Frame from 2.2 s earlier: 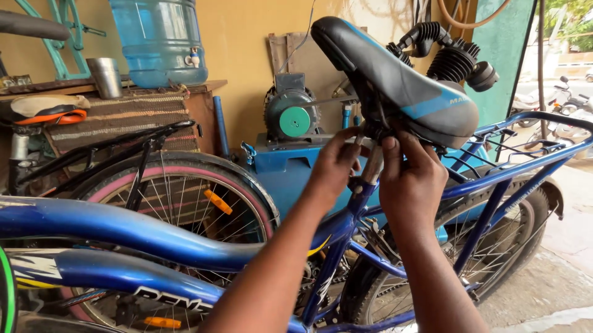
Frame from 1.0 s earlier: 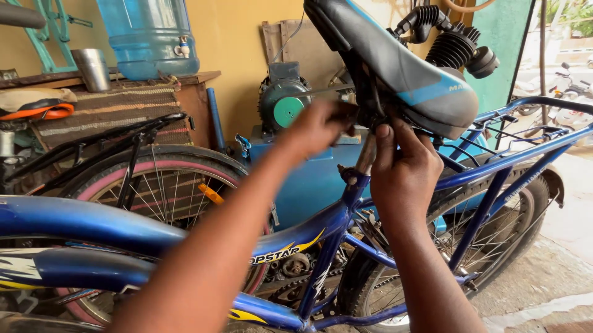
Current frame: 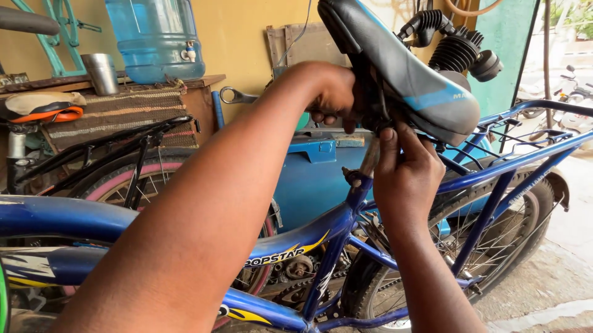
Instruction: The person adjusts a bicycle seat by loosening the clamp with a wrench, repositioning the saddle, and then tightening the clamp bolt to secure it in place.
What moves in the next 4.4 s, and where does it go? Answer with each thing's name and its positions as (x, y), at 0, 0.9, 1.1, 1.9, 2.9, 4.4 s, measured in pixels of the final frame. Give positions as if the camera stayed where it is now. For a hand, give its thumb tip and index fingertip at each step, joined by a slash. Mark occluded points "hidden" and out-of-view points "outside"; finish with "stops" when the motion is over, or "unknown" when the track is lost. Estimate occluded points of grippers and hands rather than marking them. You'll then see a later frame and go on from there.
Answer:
steel combination wrench: (278, 105) (278, 111) (277, 112) (355, 136) (283, 120) (303, 105)
left hand: (349, 116)/(349, 124) (346, 124)/(356, 121) (348, 110)/(352, 119) (355, 138)/(360, 120) (346, 124)/(355, 126) (288, 105)/(291, 99)

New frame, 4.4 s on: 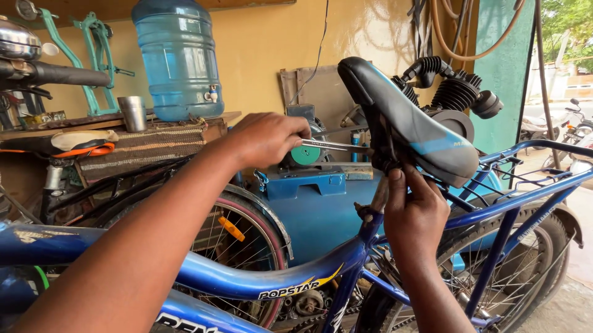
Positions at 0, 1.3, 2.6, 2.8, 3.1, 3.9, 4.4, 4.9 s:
steel combination wrench: (313, 143) (362, 194) (305, 149) (314, 142) (324, 124) (350, 201) (302, 152) (314, 135)
left hand: (299, 144)/(302, 138) (361, 232)/(357, 217) (295, 151)/(294, 148) (308, 143)/(309, 139) (314, 124)/(315, 121) (349, 228)/(345, 227) (291, 156)/(295, 152) (310, 136)/(309, 135)

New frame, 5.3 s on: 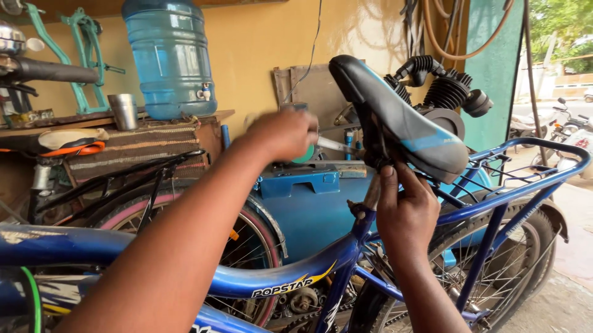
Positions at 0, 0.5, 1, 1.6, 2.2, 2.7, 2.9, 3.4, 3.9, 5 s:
black and blue bicycle saddle: (399, 118) (399, 119) (399, 118) (400, 120) (399, 118) (401, 118) (404, 126) (412, 145) (412, 140) (408, 124)
steel combination wrench: (317, 141) (344, 192) (321, 152) (314, 153) (316, 141) (342, 183) (348, 180) (344, 164) (294, 161) (352, 164)
left hand: (315, 139)/(311, 136) (343, 198)/(344, 203) (319, 155)/(319, 155) (328, 155)/(320, 154) (330, 149)/(323, 143) (343, 189)/(342, 193) (350, 188)/(349, 183) (343, 169)/(355, 158) (334, 155)/(358, 149) (360, 165)/(363, 155)

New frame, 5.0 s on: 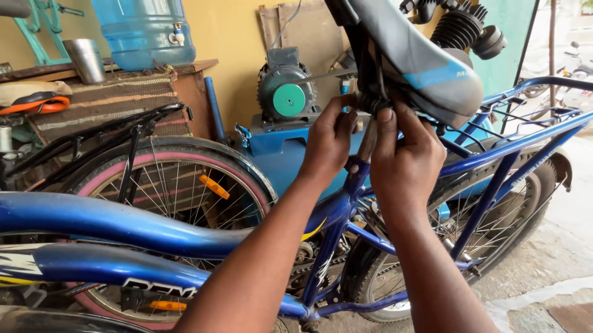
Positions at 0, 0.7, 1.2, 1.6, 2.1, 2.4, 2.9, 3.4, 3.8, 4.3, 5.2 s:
black and blue bicycle saddle: (411, 56) (397, 51) (400, 50) (391, 54) (413, 61) (413, 72) (402, 71) (379, 80) (371, 72) (363, 74) (387, 61)
steel combination wrench: (345, 113) (274, 91) (283, 125) (306, 109) (353, 76) (528, 117) (546, 93) (572, 97) (462, 165) (448, 161) (412, 159)
left hand: (354, 114)/(357, 102) (339, 101)/(354, 102) (343, 105)/(355, 97) (333, 112)/(334, 102) (366, 5)/outside outside (400, 12)/(345, 16) (344, 52)/(298, 78) (302, 63)/(291, 75) (367, 118)/(370, 112) (356, 60)/(313, 13)
right hand: (387, 110)/(398, 97) (385, 111)/(395, 97) (386, 113)/(397, 97) (377, 121)/(389, 103) (337, 143)/(340, 129) (497, 121)/(490, 113) (480, 107)/(477, 89) (479, 103)/(466, 86) (457, 171)/(433, 173) (453, 169)/(434, 182) (417, 160)/(403, 163)

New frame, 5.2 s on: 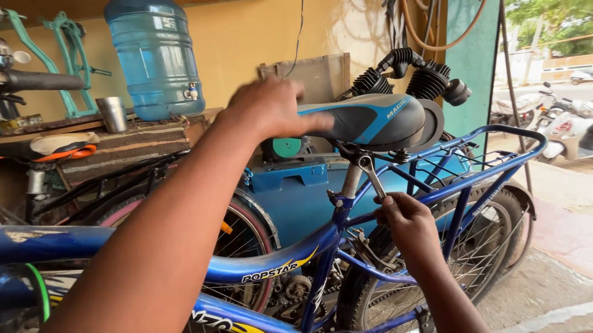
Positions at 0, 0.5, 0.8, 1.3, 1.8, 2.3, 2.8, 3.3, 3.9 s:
black and blue bicycle saddle: (357, 121) (351, 126) (349, 122) (349, 124) (350, 122) (349, 124) (350, 126) (347, 117) (339, 128)
steel combination wrench: (383, 197) (349, 208) (344, 212) (375, 201) (364, 211) (308, 200) (371, 206) (351, 199) (368, 212)
left hand: (330, 125)/(298, 91) (326, 144)/(292, 120) (326, 144)/(294, 107) (326, 144)/(294, 108) (327, 147)/(296, 112) (326, 146)/(296, 110) (326, 148)/(297, 122) (289, 102)/(286, 107) (185, 136)/(223, 124)
right hand: (386, 197)/(376, 200) (351, 205)/(338, 208) (349, 203)/(335, 208) (373, 200)/(362, 204) (363, 206)/(350, 208) (327, 192)/(318, 195) (369, 206)/(358, 209) (352, 197)/(340, 200) (368, 202)/(355, 211)

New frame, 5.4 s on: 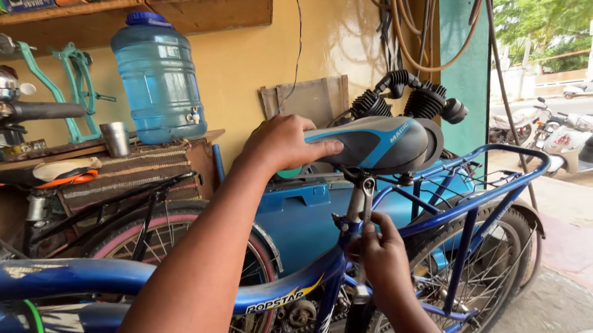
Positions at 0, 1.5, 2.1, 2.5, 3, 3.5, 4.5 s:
steel combination wrench: (364, 236) (296, 194) (323, 177) (327, 185) (322, 210) (295, 177) (311, 212)
left hand: (340, 152)/(310, 143) (298, 203)/(301, 187) (328, 184)/(326, 193) (327, 190)/(336, 173) (320, 213)/(325, 212) (289, 185)/(285, 179) (310, 222)/(313, 224)
right hand: (364, 221)/(353, 219) (330, 120)/(346, 114) (323, 125)/(345, 115) (323, 124)/(344, 115) (327, 123)/(344, 115) (332, 121)/(353, 113) (328, 124)/(343, 115)

